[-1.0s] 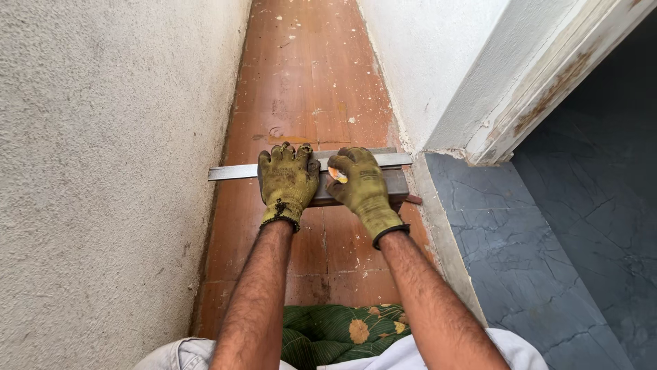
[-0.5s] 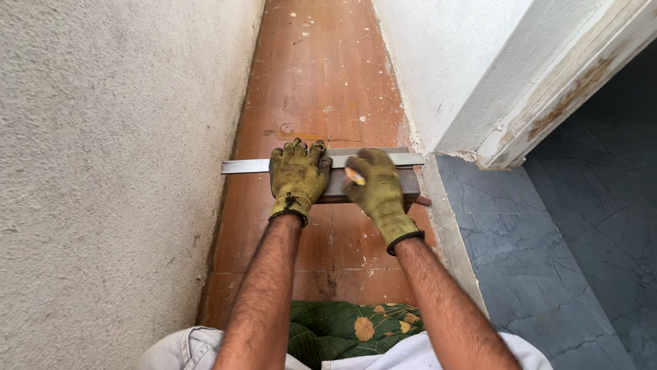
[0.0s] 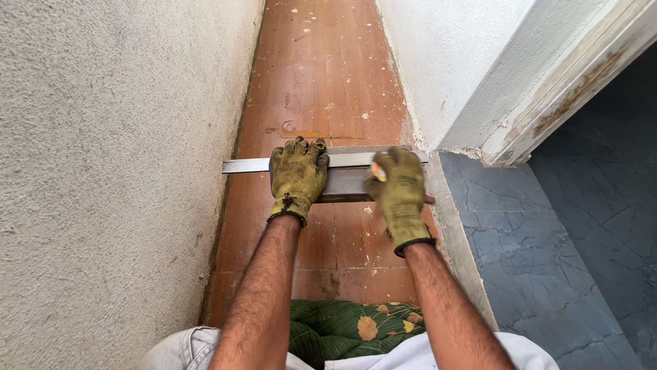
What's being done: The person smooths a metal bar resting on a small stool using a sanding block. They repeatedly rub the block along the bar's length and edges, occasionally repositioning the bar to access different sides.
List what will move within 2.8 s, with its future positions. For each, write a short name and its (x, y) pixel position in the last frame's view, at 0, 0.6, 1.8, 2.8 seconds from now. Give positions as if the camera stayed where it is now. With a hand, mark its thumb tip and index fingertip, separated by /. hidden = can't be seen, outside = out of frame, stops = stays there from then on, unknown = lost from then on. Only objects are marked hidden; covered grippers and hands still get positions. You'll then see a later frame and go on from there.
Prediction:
small orange and yellow hand tool: (378, 172) (367, 172) (393, 165) (410, 162)
right hand: (365, 179)/(370, 160) (386, 182)/(381, 154) (384, 167)/(391, 155) (399, 172)/(400, 152)

